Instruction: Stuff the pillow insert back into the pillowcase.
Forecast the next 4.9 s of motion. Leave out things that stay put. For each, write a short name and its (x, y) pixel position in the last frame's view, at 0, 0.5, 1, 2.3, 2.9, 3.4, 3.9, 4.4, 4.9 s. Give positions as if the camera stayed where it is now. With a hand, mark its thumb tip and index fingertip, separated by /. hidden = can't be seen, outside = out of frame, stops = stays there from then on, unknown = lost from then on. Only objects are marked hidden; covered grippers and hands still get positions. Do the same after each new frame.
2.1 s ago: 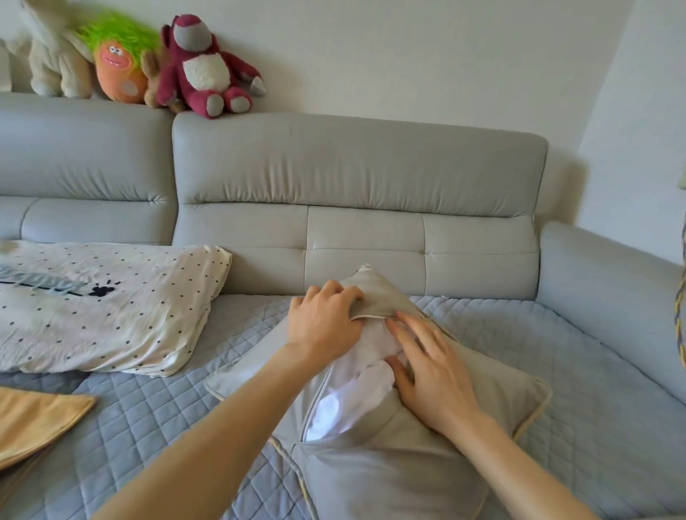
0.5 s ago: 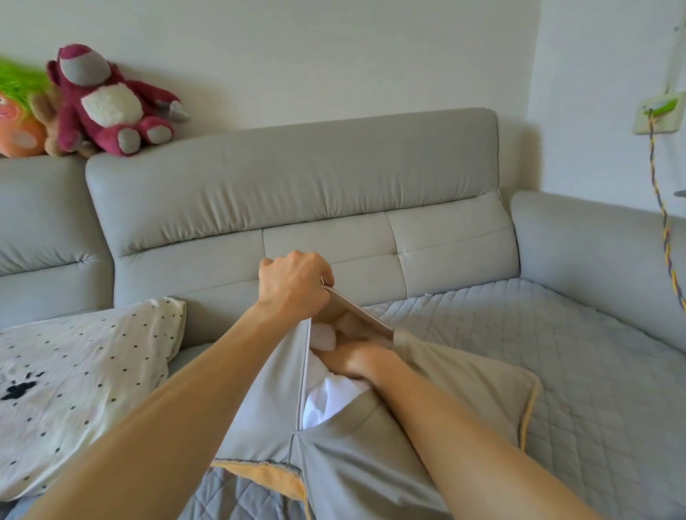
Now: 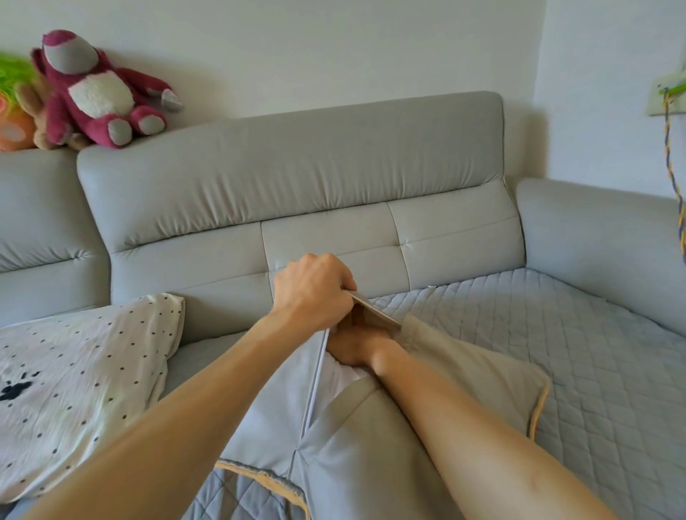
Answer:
grey zippered pillowcase: (375, 429) (362, 410) (376, 493) (393, 467) outside outside (383, 491) (356, 479) (358, 451)
white pillow insert: (339, 377) (308, 375) (365, 464) (361, 398) (352, 417) (345, 450) (355, 418) (348, 398) (349, 384)
left hand: (337, 301)/(353, 288) (315, 331)/(329, 325) (308, 427)/(342, 387) (319, 454)/(291, 452) (336, 498)/(320, 440) outside (284, 472)/(224, 444) (219, 444)/(241, 368) (284, 379)/(295, 330)
right hand: (324, 326)/(330, 316) (316, 332)/(329, 343) (372, 404)/(372, 405) (464, 378)/(496, 379) (422, 503)/(397, 420) (426, 478)/(429, 460) (423, 411)/(449, 391) (443, 395)/(465, 397) (433, 389)/(416, 381)

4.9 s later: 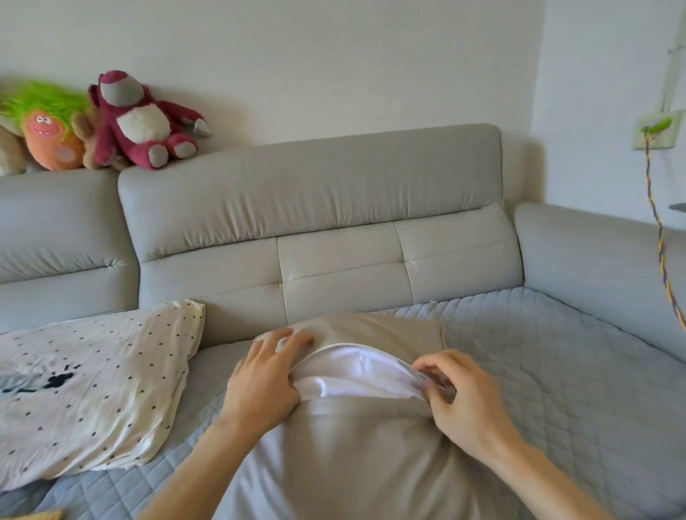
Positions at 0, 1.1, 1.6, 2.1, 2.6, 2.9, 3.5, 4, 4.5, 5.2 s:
grey zippered pillowcase: (362, 434) (346, 409) (354, 430) (358, 444) (360, 440) (360, 438) (355, 432) (353, 456) (359, 451) (357, 474)
white pillow insert: (356, 377) (378, 364) (405, 379) (355, 392) (360, 369) (360, 391) (352, 379) (348, 383) (344, 391) (342, 385)
left hand: (300, 372)/(311, 330) (337, 305)/(339, 303) (330, 349)/(346, 341) (301, 370)/(321, 346) (332, 367)/(319, 337) (294, 391)/(303, 357) (321, 391)/(331, 383) (286, 391)/(292, 384) (269, 438)/(266, 421) (270, 422)/(275, 429)
right hand: (428, 384)/(413, 375) (305, 374)/(322, 346) (320, 378)/(321, 362) (420, 388)/(423, 370) (405, 366)/(418, 368) (429, 388)/(434, 397) (368, 415)/(371, 376) (408, 411)/(396, 391) (416, 413)/(440, 399) (419, 400)/(426, 372)

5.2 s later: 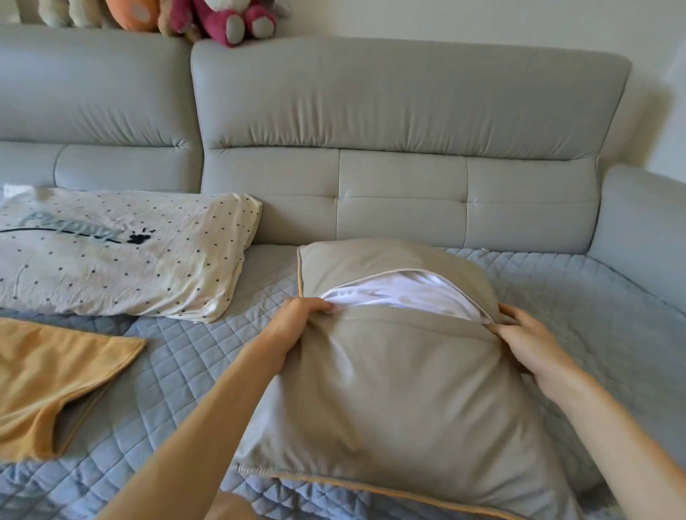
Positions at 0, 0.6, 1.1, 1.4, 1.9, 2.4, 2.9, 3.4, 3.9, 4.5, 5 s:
grey zippered pillowcase: (402, 370) (396, 366) (400, 361) (410, 355) (417, 341) (428, 350) (425, 360) (427, 367) (396, 369) (390, 399) (384, 375)
white pillow insert: (402, 295) (392, 314) (408, 300) (436, 300) (368, 304) (393, 305) (395, 304) (418, 298) (405, 326) (406, 359) (374, 320)
left hand: (334, 308)/(333, 317) (295, 320)/(295, 291) (332, 306)/(344, 290) (426, 314)/(422, 294) (480, 346)/(477, 335) (528, 353)/(501, 333) (527, 362)/(481, 352) (404, 325)/(391, 312) (344, 351)/(339, 339) (360, 376)/(298, 388) (331, 368)/(311, 341)
right hand: (474, 324)/(483, 303) (480, 328)/(490, 301) (488, 320)/(510, 343) (497, 334)/(501, 340) (527, 337)/(529, 353) (522, 334)/(525, 354) (536, 343)/(534, 354) (465, 322)/(452, 299) (437, 360)/(477, 375) (428, 397)/(495, 407) (453, 316)/(452, 302)

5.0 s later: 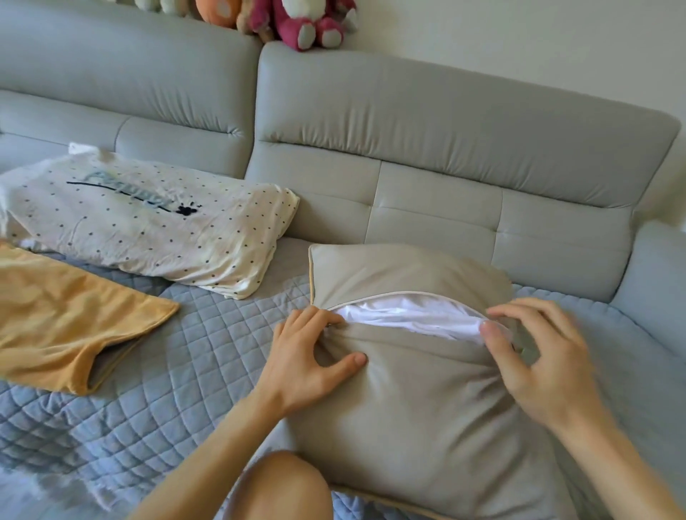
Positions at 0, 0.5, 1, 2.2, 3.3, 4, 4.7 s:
grey zippered pillowcase: (413, 370) (402, 345) (414, 361) (421, 360) (419, 347) (425, 359) (437, 371)
white pillow insert: (409, 317) (430, 311) (417, 319) (433, 301) (434, 309) (460, 316) (448, 315)
left hand: (362, 355)/(344, 328) (374, 308)/(360, 314) (364, 315)/(330, 328) (373, 300)/(359, 307) (396, 287)/(401, 278) (454, 301)/(464, 284) (410, 295)/(416, 281)
right hand: (490, 324)/(487, 314) (413, 307)/(396, 326) (481, 357)/(472, 352) (497, 338)/(495, 338) (495, 308)/(488, 304) (486, 316)/(490, 307) (508, 347)/(515, 337)

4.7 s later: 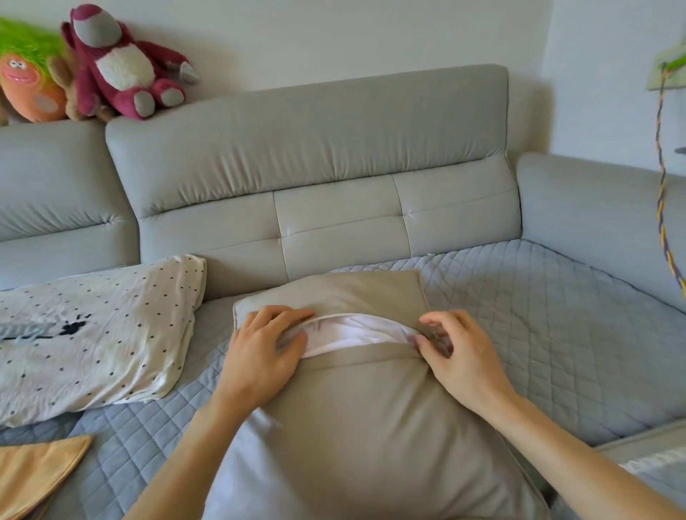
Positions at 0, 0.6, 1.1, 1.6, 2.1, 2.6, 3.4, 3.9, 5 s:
grey zippered pillowcase: (359, 395) (353, 381) (355, 373) (359, 379) (361, 372) (365, 370) (366, 385) (354, 385) (324, 384)
white pillow insert: (352, 333) (371, 327) (307, 344) (318, 335) (320, 333) (314, 333) (265, 343) (283, 340) hidden
left hand: (305, 333)/(312, 313) (351, 323)/(359, 284) (435, 355)/(432, 345) (423, 351)/(431, 353) (443, 326)/(427, 324) (428, 319)/(418, 335) (358, 307)/(350, 326) (357, 312)/(354, 328) (219, 353)/(228, 366)
right hand: (418, 338)/(420, 326) (430, 336)/(445, 345) (437, 338)/(446, 343) (450, 329)/(451, 327) (446, 331)/(446, 327) (430, 327)/(431, 354) (426, 333)/(440, 354) (388, 344)/(391, 343) (249, 366)/(254, 358)

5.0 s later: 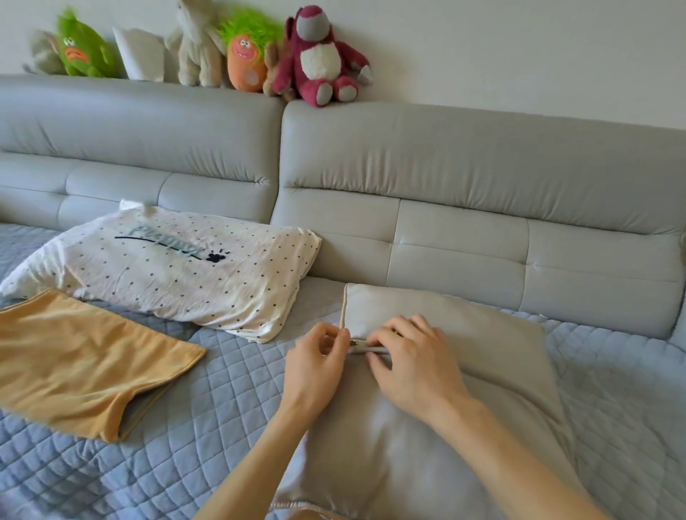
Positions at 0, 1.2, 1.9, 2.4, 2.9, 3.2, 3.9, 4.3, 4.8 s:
grey zippered pillowcase: (434, 402) (438, 402) (434, 406) (430, 399) (431, 403) (426, 433) (441, 398) (443, 391) (470, 416)
left hand: (345, 329)/(349, 344) (338, 332)/(335, 336) (370, 339)/(357, 358) (430, 334)/(424, 315) (427, 339)/(418, 334) (429, 369)/(421, 340) (414, 282)/(396, 281) (414, 309)/(376, 332) (410, 272)/(403, 294)
right hand: (368, 353)/(372, 347) (367, 361)/(374, 358) (507, 352)/(532, 389) (460, 343)/(470, 334) (451, 341)/(460, 363) (450, 374)/(460, 369) (502, 303)/(522, 320) (493, 337)/(501, 355) (600, 329)/(572, 333)

